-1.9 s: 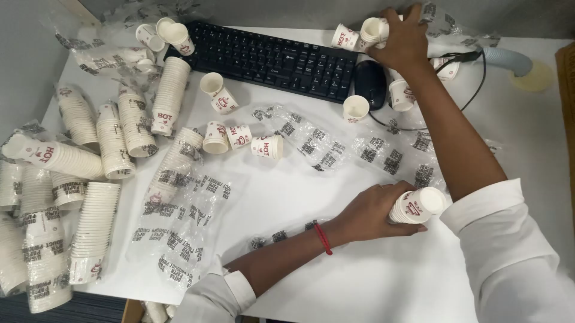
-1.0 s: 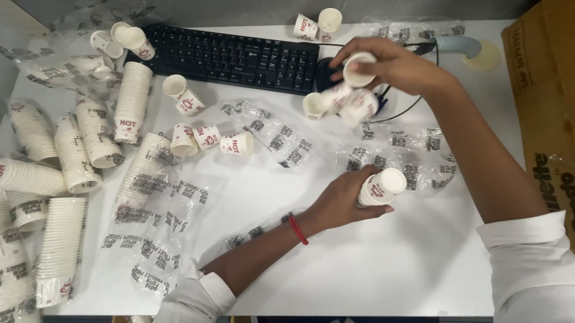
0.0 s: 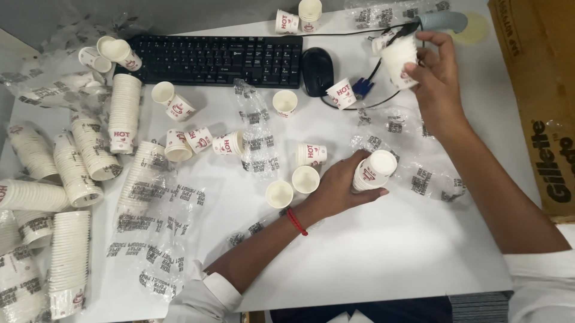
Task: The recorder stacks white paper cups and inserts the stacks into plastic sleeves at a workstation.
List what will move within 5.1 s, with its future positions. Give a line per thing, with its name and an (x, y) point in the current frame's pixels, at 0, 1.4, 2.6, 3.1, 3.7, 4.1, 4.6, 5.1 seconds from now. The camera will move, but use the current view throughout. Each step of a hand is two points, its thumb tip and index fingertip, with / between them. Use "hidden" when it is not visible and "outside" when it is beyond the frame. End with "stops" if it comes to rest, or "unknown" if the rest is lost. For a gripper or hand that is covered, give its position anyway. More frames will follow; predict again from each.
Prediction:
tall stack of white paper cups: (374, 171) (365, 164) (359, 162) (356, 166) (351, 171) (357, 169) stops
clear printed plastic sleeve: (415, 176) (413, 196) (416, 198) (416, 202) (398, 178) (392, 176) (390, 175) (419, 292)
white paper cup: (305, 179) (305, 179) (296, 148) hidden hidden hidden hidden hidden
left hand: (386, 195)/(375, 162) (349, 192)/(360, 136) (304, 157)/(301, 129) (385, 171)/(377, 161) (374, 185)/(353, 146) (336, 175)/(335, 128) (325, 195)/(310, 172) (338, 246)/(349, 240)
right hand: (402, 69)/(422, 36) (394, 122)/(383, 133) (374, 151)/(370, 141) (372, 153)/(372, 134) (385, 127)/(386, 110) (390, 127)/(386, 120) (404, 127)/(403, 118) (428, 250)/(436, 255)

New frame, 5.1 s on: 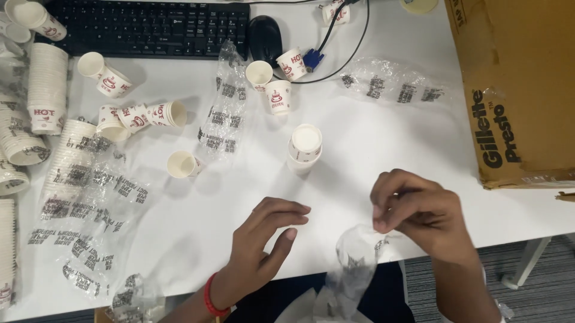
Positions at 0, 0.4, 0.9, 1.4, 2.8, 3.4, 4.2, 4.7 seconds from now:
clear printed plastic sleeve: (355, 265) (355, 259) (359, 257) (373, 263) (410, 305) (342, 288) (349, 241) (348, 258)
clear printed plastic sleeve: (130, 294) (130, 294) (130, 294) hidden hidden (190, 161) (192, 153) (192, 153)
left hand: (293, 227)/(303, 220) (349, 271)/(353, 221) (342, 231)/(341, 219) (355, 236)/(352, 225) (380, 294)/(396, 291) (327, 271)/(324, 256) (298, 202)/(289, 203) (300, 205)/(292, 200)
right hand: (380, 225)/(386, 230) (357, 208)/(362, 201) (358, 201)/(347, 202) (388, 210)/(362, 198) (226, 289)/(194, 262) (295, 210)/(279, 204) (339, 195)/(345, 183) (336, 211)/(332, 201)

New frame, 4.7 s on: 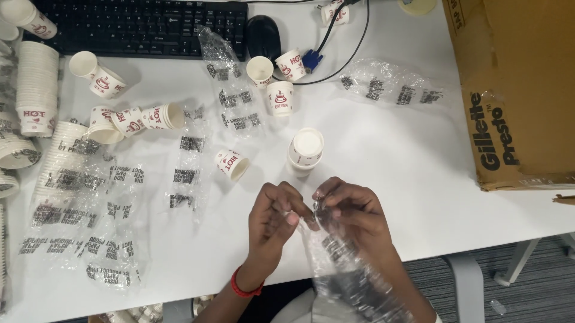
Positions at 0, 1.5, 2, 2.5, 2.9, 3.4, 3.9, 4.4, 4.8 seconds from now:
tall stack of white paper cups: (305, 151) (295, 149) (296, 167) (338, 173) (356, 205) (324, 210) (333, 215) hidden hidden
clear printed plastic sleeve: (346, 265) (294, 142) (297, 158) (340, 175) (358, 200) (323, 212) (333, 215) hidden hidden
left hand: (297, 213)/(289, 208) (275, 175)/(288, 155) (292, 190)/(297, 177) (354, 243)/(346, 243) (348, 226)/(343, 211) (339, 237)/(320, 222) (352, 251)/(349, 212) (228, 265)/(222, 235) (243, 211)/(238, 181)
right hand: (333, 217)/(329, 207) (320, 159)/(310, 147) (328, 197)/(325, 167) (359, 203)/(373, 211) (351, 227)/(354, 206) (328, 233)/(335, 219) (329, 222)/(336, 212) (349, 202)/(344, 187) (335, 190)/(324, 168)

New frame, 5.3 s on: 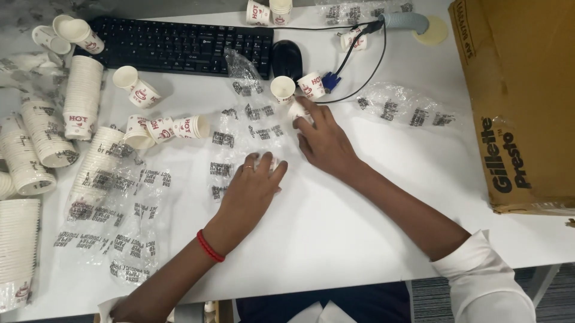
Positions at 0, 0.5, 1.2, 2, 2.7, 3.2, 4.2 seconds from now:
white paper cup: (265, 164) (317, 169) stops
short stack of white paper cups: (298, 111) (358, 120) hidden hidden hidden hidden hidden
white paper cup: (282, 89) (282, 89) (285, 83) (321, 157) hidden hidden hidden
white paper cup: (312, 85) (312, 85) (315, 82) (348, 93) hidden hidden hidden
white paper cup: (280, 10) (280, 10) (280, 10) (280, 10) (280, 10) (282, 2) outside
clear printed plastic sleeve: (253, 99) (253, 99) (223, 51) (197, 67) stops
crumpled clear plastic sleeve: hidden hidden hidden hidden hidden (211, 11) (196, 16)
left hand: (277, 187)/(282, 161) (329, 186)/(323, 152) (287, 117)/(302, 80) (338, 182)/(344, 146) (294, 130)/(284, 96) (277, 19)/outside (263, 15)/(252, 9)
right hand: (303, 138)/(296, 126) (353, 126)/(369, 109) (328, 111)/(308, 89) (357, 90)/(352, 78) (351, 87)/(346, 75) (362, 72)/(363, 29) (348, 59)/(363, 36)

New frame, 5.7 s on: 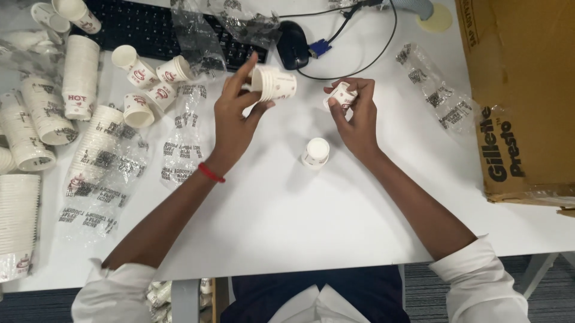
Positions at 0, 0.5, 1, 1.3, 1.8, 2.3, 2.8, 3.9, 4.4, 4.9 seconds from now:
white paper cup: (341, 97) (310, 162) hidden hidden hidden hidden hidden hidden hidden hidden
short stack of white paper cups: (274, 83) (257, 133) (258, 156) (274, 164) (319, 167) hidden hidden hidden hidden hidden
white paper cup: hidden (279, 143) (325, 159) (306, 170) hidden hidden hidden hidden hidden hidden
short stack of white paper cups: (174, 70) (174, 70) (174, 70) (174, 70) (174, 70) (174, 70) (178, 70) (184, 96) (294, 140) (375, 140)
bunch of white paper cups: (148, 101) (148, 101) (148, 101) (148, 101) (148, 101) (163, 97) (147, 73) (158, 78) (257, 122) (254, 167)
left hand: (274, 104)/(272, 95) (245, 144)/(262, 135) (245, 162)/(272, 148) (258, 161)/(286, 155) (282, 157)/(293, 161) (192, 95)/(148, 53) (176, 88)/(160, 69) (187, 108)/(165, 83) (281, 151)/(257, 121) (276, 175)/(266, 154)
right hand: (330, 98)/(347, 88) (305, 171)/(303, 150) (319, 175)/(338, 155) (304, 189)/(312, 165) (316, 177)/(321, 158) (311, 179)/(322, 140) (313, 179)/(319, 144) (310, 179)/(316, 146) (325, 183)/(359, 172) (365, 161)/(387, 131)

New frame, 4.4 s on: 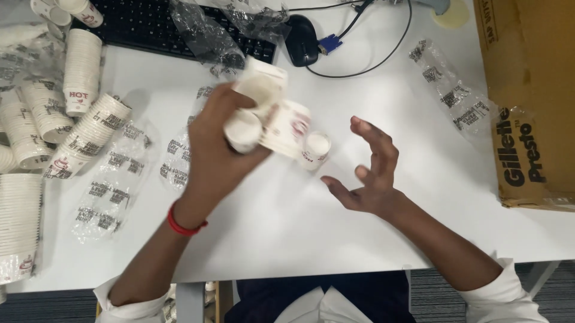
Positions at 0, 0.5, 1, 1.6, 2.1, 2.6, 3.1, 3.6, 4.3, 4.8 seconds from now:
short stack of white paper cups: (289, 126) (373, 128) (307, 144) hidden hidden hidden hidden hidden hidden hidden
bunch of white paper cups: (253, 108) (252, 155) (246, 160) (243, 157) (243, 159) (233, 156) (218, 148) (225, 149) (245, 156) (249, 168)
white paper cup: hidden hidden (282, 139) (272, 140) (272, 140) (272, 140) (272, 140) (326, 70) (356, 100) (322, 156)
clear printed plastic sleeve: (207, 40) (207, 40) (207, 40) (207, 40) (207, 40) (207, 40) (134, 81) (166, 85) stops
clear printed plastic sleeve: (451, 88) (451, 88) (451, 88) (431, 67) outside outside (11, 124) hidden hidden hidden
left hand: (278, 138)/(253, 107) (272, 163)/(263, 141) (252, 151)/(263, 131) (239, 153)/(254, 134) (257, 157)/(265, 140) (264, 158)/(265, 150) (238, 148)/(245, 130) (223, 147)/(235, 120) (239, 148)/(248, 124) (251, 164)/(262, 144)
right hand: (322, 172)/(355, 159) (362, 150)/(385, 120) (313, 161)/(305, 136) (438, 98)/(451, 65) outside outside (196, 59)/(182, 45) (332, 94)/(321, 68) (353, 101)/(359, 90) (311, 171)/(309, 142)

